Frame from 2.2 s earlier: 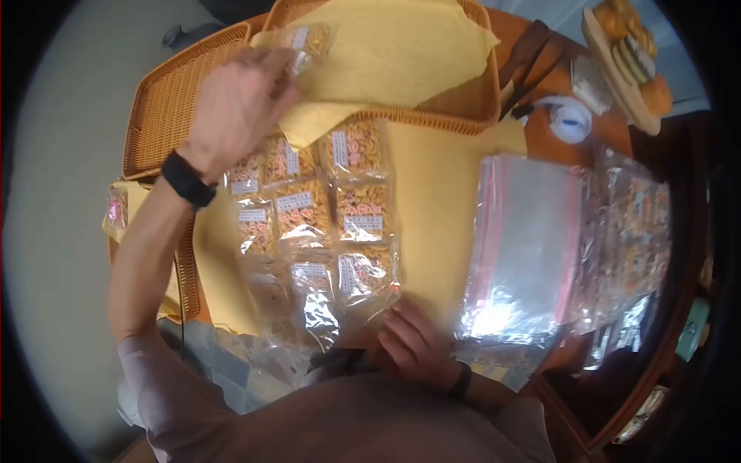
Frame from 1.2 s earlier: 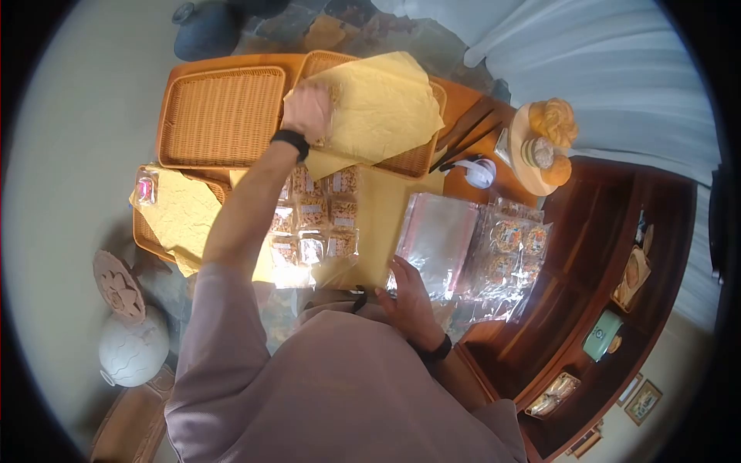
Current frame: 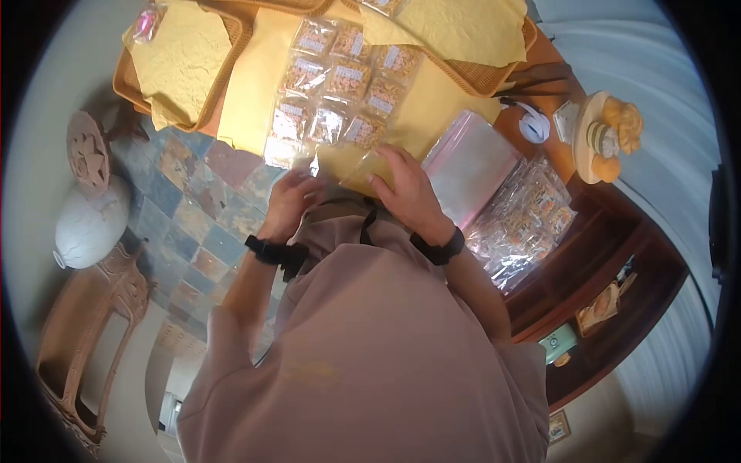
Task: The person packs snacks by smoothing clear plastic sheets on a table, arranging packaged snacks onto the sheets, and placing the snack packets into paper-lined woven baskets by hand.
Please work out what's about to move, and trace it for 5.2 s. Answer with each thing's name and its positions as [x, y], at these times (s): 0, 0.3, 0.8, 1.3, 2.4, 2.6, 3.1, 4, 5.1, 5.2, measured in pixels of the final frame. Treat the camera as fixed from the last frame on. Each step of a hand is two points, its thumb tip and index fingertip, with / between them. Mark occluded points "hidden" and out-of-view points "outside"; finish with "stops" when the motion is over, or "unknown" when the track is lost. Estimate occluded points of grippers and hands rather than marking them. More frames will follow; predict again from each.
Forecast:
wrapped snack packet: [348, 79] [348, 79] [348, 79] [343, 81] [297, 181] [353, 95] outside outside stops
yellow paper liner: [452, 23] [452, 23] [452, 23] [452, 23] [452, 23] [452, 23] [452, 23] [436, 25] [442, 22] [441, 22]
left hand: [316, 179]/[320, 170] [317, 146]/[324, 134] [330, 118]/[336, 114] [331, 97]/[335, 99] [282, 187]/[290, 193] [335, 100]/[340, 108] outside outside outside outside
right hand: [375, 177]/[379, 148] [378, 165]/[384, 142] [381, 90]/[386, 61] [369, 87]/[362, 63] [363, 97]/[361, 86] [368, 85]/[360, 84] outside outside [526, 11]/[530, 15] [526, 11]/[529, 15]

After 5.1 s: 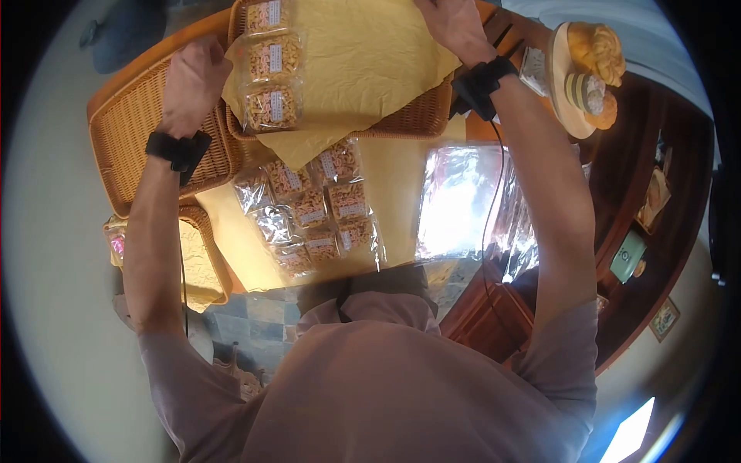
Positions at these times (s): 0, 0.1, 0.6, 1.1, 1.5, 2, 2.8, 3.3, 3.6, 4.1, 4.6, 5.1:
left hand: [220, 59]/[216, 59] [223, 59]/[218, 58] [237, 51]/[229, 44] [229, 20]/[221, 18] [233, 9]/[234, 2] outside [224, 118]/[211, 100] [243, 101]/[236, 95] [348, 136]/[335, 128] [339, 92]/[345, 55] [345, 92]/[347, 62] [313, 120]/[287, 96]
right hand: outside outside outside [440, 16]/[441, 6] [447, 33]/[456, 20] [440, 69]/[452, 64] [436, 137]/[435, 125] [427, 150]/[432, 142] [404, 143]/[424, 118] [379, 53]/[408, 23] [389, 55]/[406, 40] [392, 145]/[401, 128]

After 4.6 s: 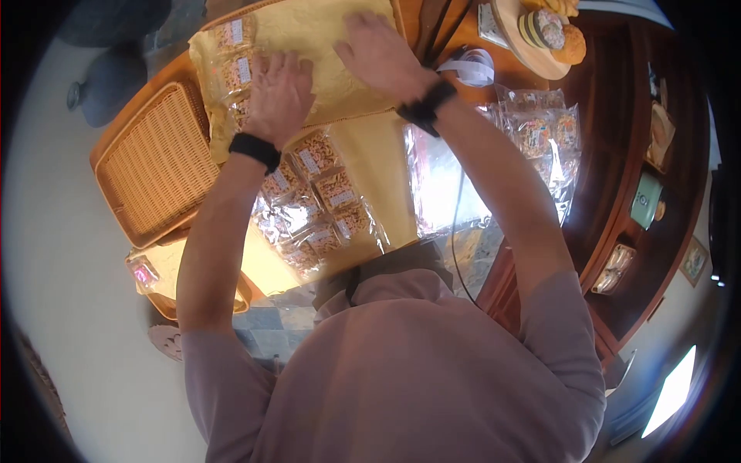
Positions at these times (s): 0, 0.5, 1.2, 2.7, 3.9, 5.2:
yellow paper liner: [307, 60] [301, 60] [301, 58] [298, 33] stops
left hand: [308, 93]/[302, 65] [278, 124]/[252, 109] [222, 123]/[192, 126] [264, 97]/[253, 67] unknown
right hand: [335, 48]/[349, 31] [360, 129]/[365, 111] [369, 119]/[364, 110] [373, 123]/[359, 114] [370, 124]/[359, 114] [364, 230]/[359, 218]

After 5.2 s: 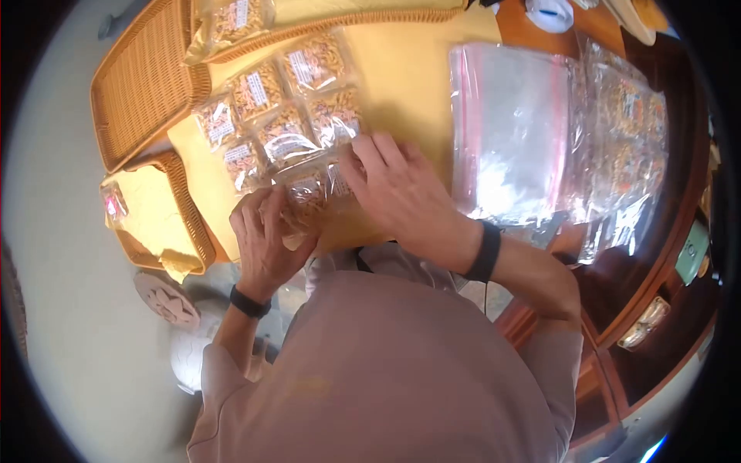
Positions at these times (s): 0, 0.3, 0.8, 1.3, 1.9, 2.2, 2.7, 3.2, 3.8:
wrapped snack packet: [304, 191] [304, 191] [304, 191] [304, 191] [304, 191] [312, 215] [329, 262] [348, 313] outside
wrapped snack packet: [272, 214] [272, 214] [272, 214] [272, 214] [272, 214] [272, 214] [285, 227] [299, 255] [199, 132]
large clear plastic bag of snacks: [289, 145] [303, 150] [306, 156] [299, 168] [296, 148] [303, 155] [305, 156] [304, 164] [309, 173]
left hand: [308, 228]/[281, 183] [333, 219]/[298, 184] [334, 230]/[310, 205] [280, 247]/[271, 243] [316, 254]/[310, 245] [317, 261]/[307, 245] [309, 259]/[308, 246] [305, 271]/[299, 264] [163, 160]/[176, 131]
right hand: [367, 186]/[362, 165] [376, 174]/[353, 153] [376, 213]/[373, 181] [342, 279]/[328, 262] [318, 228]/[304, 201] [336, 252]/[324, 230] [337, 249]/[329, 235] [355, 332]/[335, 307] outside

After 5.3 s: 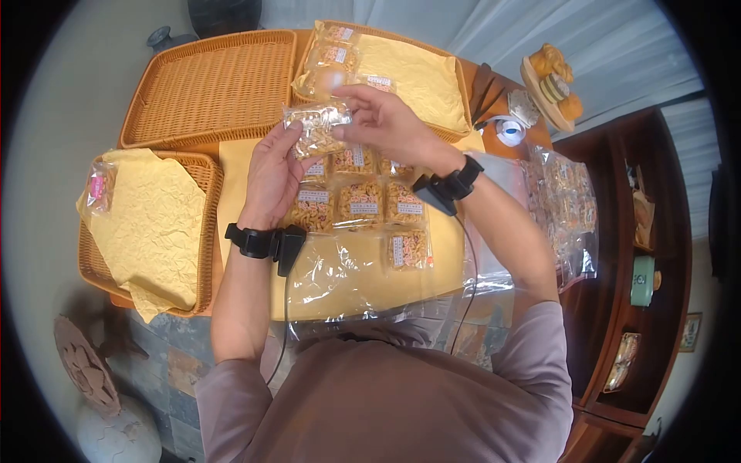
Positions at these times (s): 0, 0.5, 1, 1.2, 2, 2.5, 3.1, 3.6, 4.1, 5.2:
wrapped snack packet: [317, 127] [379, 69] stops
left hand: [295, 123]/[310, 114] [298, 123]/[314, 118] [198, 190]/[172, 42] [202, 289]/[132, 103] unknown
right hand: [339, 125]/[333, 98] [393, 65]/[392, 49] [404, 77]/[401, 52] [430, 147]/[406, 101] unknown

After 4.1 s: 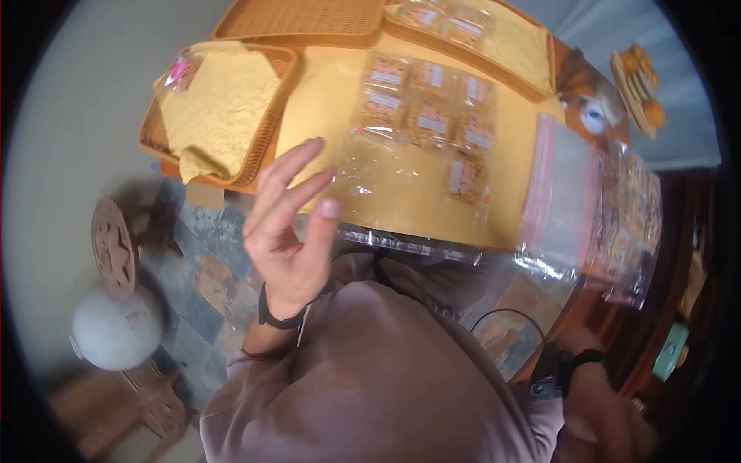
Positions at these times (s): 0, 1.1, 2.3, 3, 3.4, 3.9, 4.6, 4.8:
wrapped snack packet: [465, 179] [465, 179] [465, 179] [437, 242] [460, 39] outside outside [484, 0]
large clear plastic bag of snacks: [419, 148] [424, 144] [432, 137] [427, 144] [428, 143] [427, 135] stops
left hand: [337, 196]/[328, 169] [451, 220]/[457, 174] [456, 218]/[462, 171] [421, 262]/[427, 224] [441, 57]/[465, 14] [481, 8]/outside [500, 30]/[495, 4] [492, 50]/[492, 27]

